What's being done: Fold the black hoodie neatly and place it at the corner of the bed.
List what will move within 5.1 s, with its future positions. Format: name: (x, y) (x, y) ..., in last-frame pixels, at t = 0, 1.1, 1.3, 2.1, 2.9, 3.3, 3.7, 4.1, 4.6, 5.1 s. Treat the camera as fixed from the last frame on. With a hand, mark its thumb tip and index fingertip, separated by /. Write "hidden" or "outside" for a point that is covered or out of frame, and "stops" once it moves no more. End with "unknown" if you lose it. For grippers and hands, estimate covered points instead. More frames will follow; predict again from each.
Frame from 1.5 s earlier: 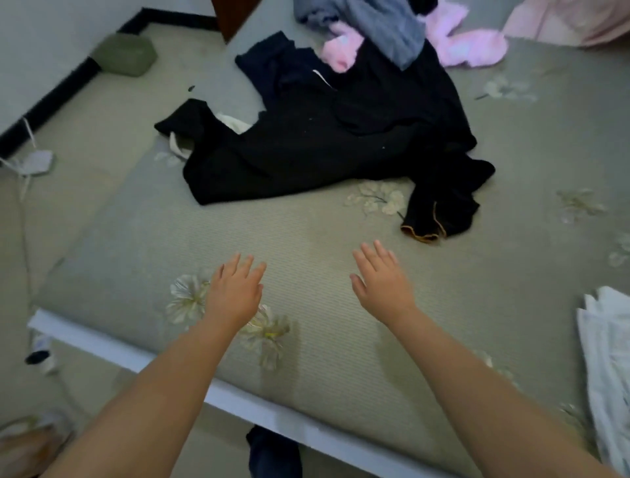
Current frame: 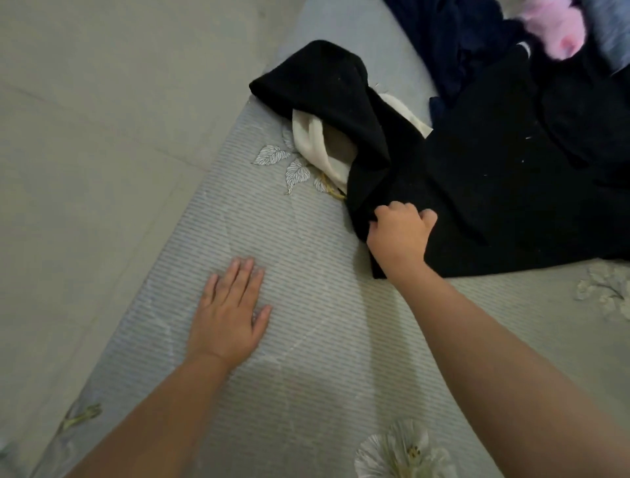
black hoodie with cream hood: (458, 177) (573, 421) (614, 451) outside outside hidden hidden hidden hidden hidden
left hand: (272, 291)/(248, 285) (400, 402)/(392, 399) (364, 420)/(361, 425) outside outside unknown
right hand: (376, 216)/(378, 220) (506, 381)/(475, 358) (576, 392)/(561, 381) (541, 389)/(532, 383) outside unknown

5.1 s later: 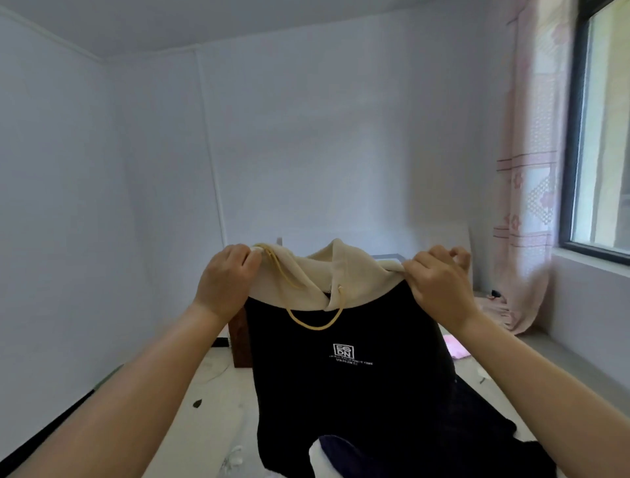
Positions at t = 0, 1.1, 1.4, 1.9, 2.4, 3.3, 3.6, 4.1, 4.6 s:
black hoodie with cream hood: (345, 375) outside outside outside outside outside outside outside outside
left hand: (235, 277)/(248, 258) (271, 459)/(277, 434) outside outside outside outside outside outside outside
right hand: (415, 265)/(415, 278) (351, 467)/(359, 461) outside outside outside outside outside outside outside

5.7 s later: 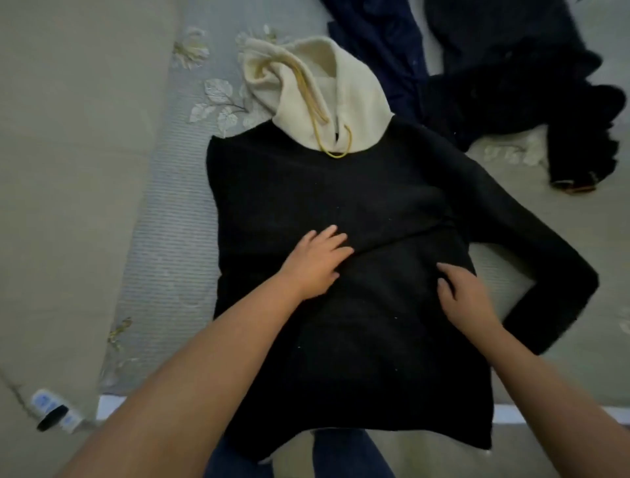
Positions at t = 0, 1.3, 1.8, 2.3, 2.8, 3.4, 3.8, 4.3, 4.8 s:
black hoodie with cream hood: (349, 271) (324, 248) (307, 228) (316, 245) (333, 248) (362, 256) (318, 272) (293, 248) (319, 232)
left hand: (334, 269)/(349, 241) (200, 162)/(223, 167) (180, 155)/(184, 143) (269, 235)/(261, 205) (341, 263)/(341, 233) (333, 248)/(329, 215) (179, 268)/(163, 239) (188, 233)/(182, 215) (279, 183)/(276, 179)
right hand: (440, 283)/(440, 267) (391, 185)/(392, 185) (386, 172)/(383, 158) (391, 226)/(398, 205) (509, 322)/(548, 309) (543, 268)/(538, 256) (285, 162)/(284, 158) (312, 217)/(309, 206) (439, 159)/(420, 154)

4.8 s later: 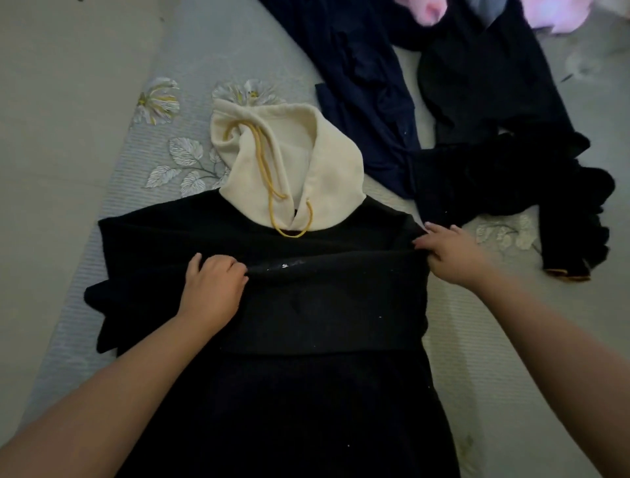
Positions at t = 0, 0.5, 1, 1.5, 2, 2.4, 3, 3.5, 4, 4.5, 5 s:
black hoodie with cream hood: (290, 330) (308, 307) (305, 308) (291, 315) (299, 275) (287, 314) (298, 387) (289, 379) (290, 385) (298, 417) (306, 439)
left hand: (246, 270)/(245, 261) (261, 239)/(253, 244) (254, 253)/(240, 230) (223, 272)/(202, 251) (243, 142)/(230, 149) (240, 157)/(247, 137) (252, 286)/(250, 273) (283, 364)/(289, 331) outside outside outside
right hand: (431, 252)/(409, 240) (431, 229)/(434, 234) (421, 239)/(428, 224) (359, 264)/(364, 253) (337, 133)/(344, 136) (352, 152)/(338, 140) (382, 259)/(377, 239) (338, 384)/(337, 347) outside outside outside

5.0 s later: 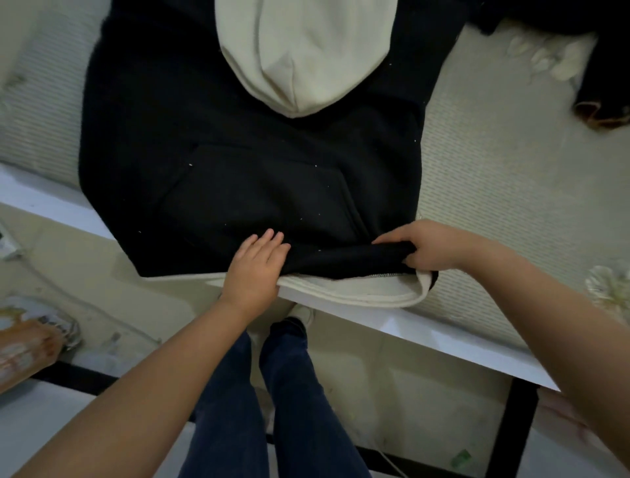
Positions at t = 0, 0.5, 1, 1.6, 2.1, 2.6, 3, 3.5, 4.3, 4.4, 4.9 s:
black hoodie with cream hood: (271, 133) (271, 108) (259, 103) (208, 143) (224, 49) outside (298, 21) (287, 28) outside outside hidden
left hand: (256, 290)/(273, 254) (259, 259)/(271, 231) (211, 261)/(194, 217) (80, 310)/(120, 273) (72, 45)/(107, 11) outside (237, 3)/outside outside outside outside unknown
right hand: (403, 259)/(362, 238) (362, 263)/(358, 222) (387, 272)/(373, 229) (328, 350)/(313, 307) (393, 129)/(377, 93) outside (361, 64)/(377, 46) (347, 14)/outside (359, 26)/(368, 13) (376, 40)/outside unknown

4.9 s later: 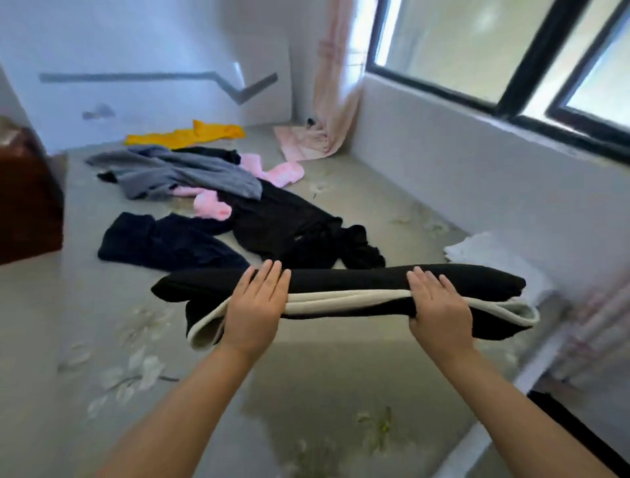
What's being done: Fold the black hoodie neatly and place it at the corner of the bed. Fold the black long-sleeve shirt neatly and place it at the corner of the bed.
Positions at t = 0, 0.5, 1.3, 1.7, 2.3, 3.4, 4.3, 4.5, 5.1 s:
black hoodie with cream hood: (349, 298) outside (576, 252) (541, 257) (514, 269) (491, 262) stops
black long-sleeve shirt with orange-trimmed cuffs: (330, 246) (330, 246) (330, 246) (330, 246) hidden (336, 252) (365, 255) (385, 258) (383, 262)
left hand: (270, 281)/(280, 278) (551, 254)/(563, 244) (525, 222)/(540, 217) (519, 246)/(518, 233) (495, 268)/(482, 260) (370, 312)/(351, 317) (378, 314)/(359, 315) (399, 311)/(393, 299) (414, 324)/(403, 317)
right hand: (428, 318)/(417, 280) outside (594, 295)/(601, 281) (547, 268)/(553, 255) (520, 281)/(518, 277) (365, 276)/(359, 261) (424, 305)/(413, 311) (470, 318)/(465, 328) (432, 311)/(416, 305)

